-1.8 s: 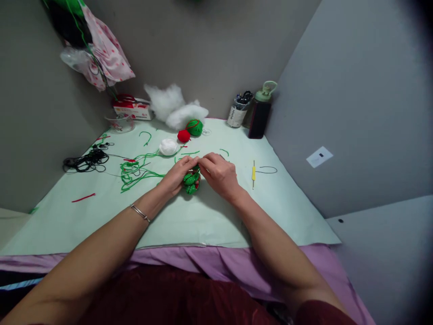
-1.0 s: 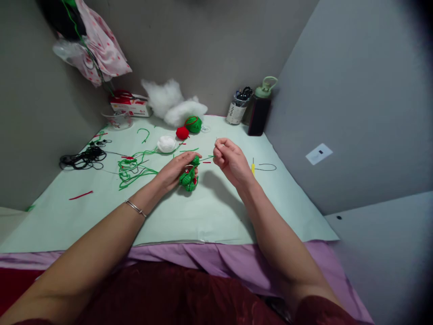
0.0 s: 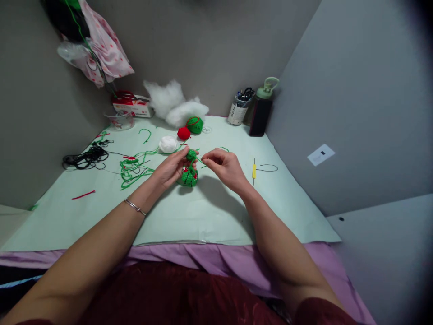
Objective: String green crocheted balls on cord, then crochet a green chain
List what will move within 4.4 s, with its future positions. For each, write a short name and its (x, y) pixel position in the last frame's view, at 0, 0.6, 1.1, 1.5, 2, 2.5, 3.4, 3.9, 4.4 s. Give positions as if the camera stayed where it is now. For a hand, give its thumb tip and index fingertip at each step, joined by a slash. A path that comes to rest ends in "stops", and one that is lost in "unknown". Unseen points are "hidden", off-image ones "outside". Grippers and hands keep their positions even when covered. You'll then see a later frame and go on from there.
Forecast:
green crocheted ball cluster with red trim: (189, 172) (194, 169) (195, 169) (195, 170) (195, 174) (194, 180) (195, 181) (193, 171) (190, 171)
left hand: (192, 145)/(197, 153) (198, 155)/(198, 147) (200, 157)/(201, 150) (201, 158)/(202, 151) (204, 161)/(200, 154) (207, 166)/(201, 164) (207, 164)/(205, 162) (198, 155)/(197, 150) (198, 156)/(197, 150)
right hand: (203, 160)/(202, 164) (204, 157)/(204, 160) (202, 158)/(203, 159) (202, 158)/(204, 160) (205, 160)/(205, 158) (208, 157)/(208, 160) (218, 143)/(220, 149) (205, 157)/(203, 159) (205, 160)/(203, 163)

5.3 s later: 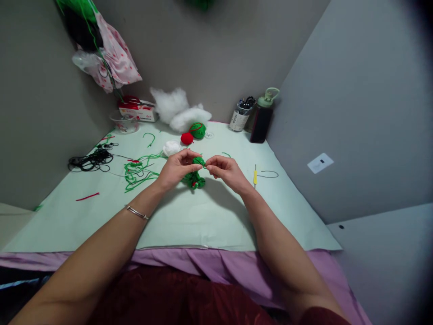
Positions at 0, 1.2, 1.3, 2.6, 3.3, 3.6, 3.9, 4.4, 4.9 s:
green crocheted ball cluster with red trim: (195, 175) (197, 178) (197, 177) (204, 180) (204, 180) (193, 180) (190, 178) (195, 181) (190, 185)
left hand: (205, 167)/(201, 159) (205, 166)/(200, 159) (206, 167)/(200, 160) (210, 186)/(208, 183) (209, 183)/(208, 181) (204, 167)/(203, 167) (199, 159)/(198, 161) (208, 175)/(205, 168) (204, 166)/(204, 164)
right hand: (206, 167)/(206, 168) (206, 169)/(202, 158) (207, 169)/(202, 156) (216, 169)/(215, 171) (227, 149)/(228, 159) (204, 178)/(206, 165) (203, 177)/(207, 162) (205, 166)/(208, 169) (224, 154)/(226, 157)

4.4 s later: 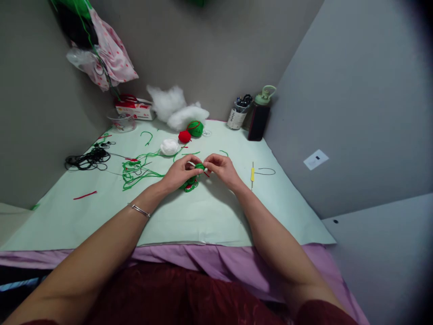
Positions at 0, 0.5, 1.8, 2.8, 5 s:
orange-red thread snips: (230, 170) (230, 170) hidden (209, 162) hidden
left hand: (206, 172)/(202, 165) (201, 163)/(202, 162) (201, 167)/(207, 162) (200, 169)/(204, 152) unknown
right hand: (202, 164)/(205, 167) (221, 151)/(223, 155) (213, 159)/(210, 162) (209, 159)/(213, 171) (217, 157)/(214, 156)

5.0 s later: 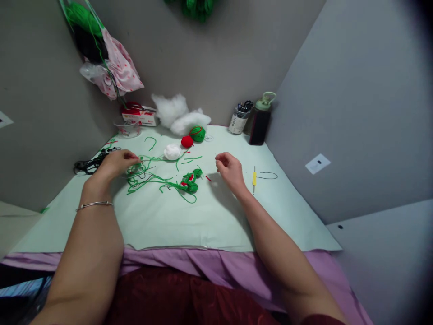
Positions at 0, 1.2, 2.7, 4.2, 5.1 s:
small red and green crocheted piece with yarn tail: hidden (202, 170) (225, 155) hidden hidden
right hand: (218, 162)/(216, 161) (204, 165)/(205, 168) (227, 155)/(232, 158) (201, 168)/(202, 169) (206, 170)/(204, 173)

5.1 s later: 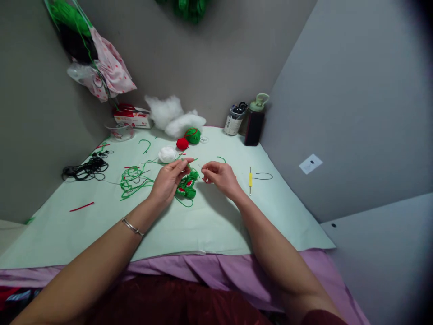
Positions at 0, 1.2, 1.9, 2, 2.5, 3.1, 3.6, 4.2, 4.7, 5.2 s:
thin metal yarn needle: hidden (211, 169) (211, 169) (211, 169) hidden hidden hidden hidden (201, 162) (196, 165)
left hand: (190, 161)/(193, 160) (184, 156)/(185, 167) (188, 156)/(188, 167) (189, 157)/(189, 167) (189, 159)/(190, 168) (189, 163)/(193, 165) (192, 164)/(194, 169) (184, 157)/(186, 157) (198, 172)/(193, 188) (191, 166)/(188, 175)
right hand: (202, 172)/(200, 175) (247, 132)/(261, 130) (239, 139)/(237, 140) (226, 149)/(222, 150) (211, 178)/(209, 181) (205, 169)/(199, 155) (199, 164)/(199, 171) (193, 171)/(196, 176) (208, 160)/(207, 165) (202, 164)/(202, 169)

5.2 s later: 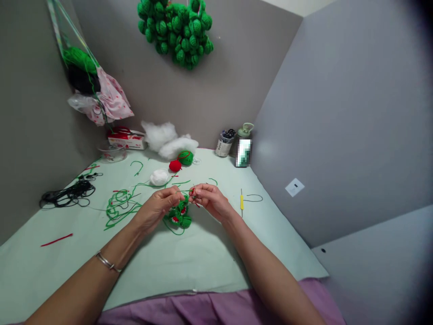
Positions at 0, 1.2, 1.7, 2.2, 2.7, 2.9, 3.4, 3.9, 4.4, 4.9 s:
left hand: (183, 193)/(180, 202) (182, 190)/(180, 196) (184, 191)/(184, 196) (179, 191)/(184, 190) (182, 197)/(190, 191) (182, 198)/(191, 188) stops
right hand: (194, 191)/(194, 195) (188, 196)/(190, 197) (184, 197)/(187, 202) (186, 196)/(187, 200) (187, 194)/(186, 199) (186, 194)/(185, 198) stops

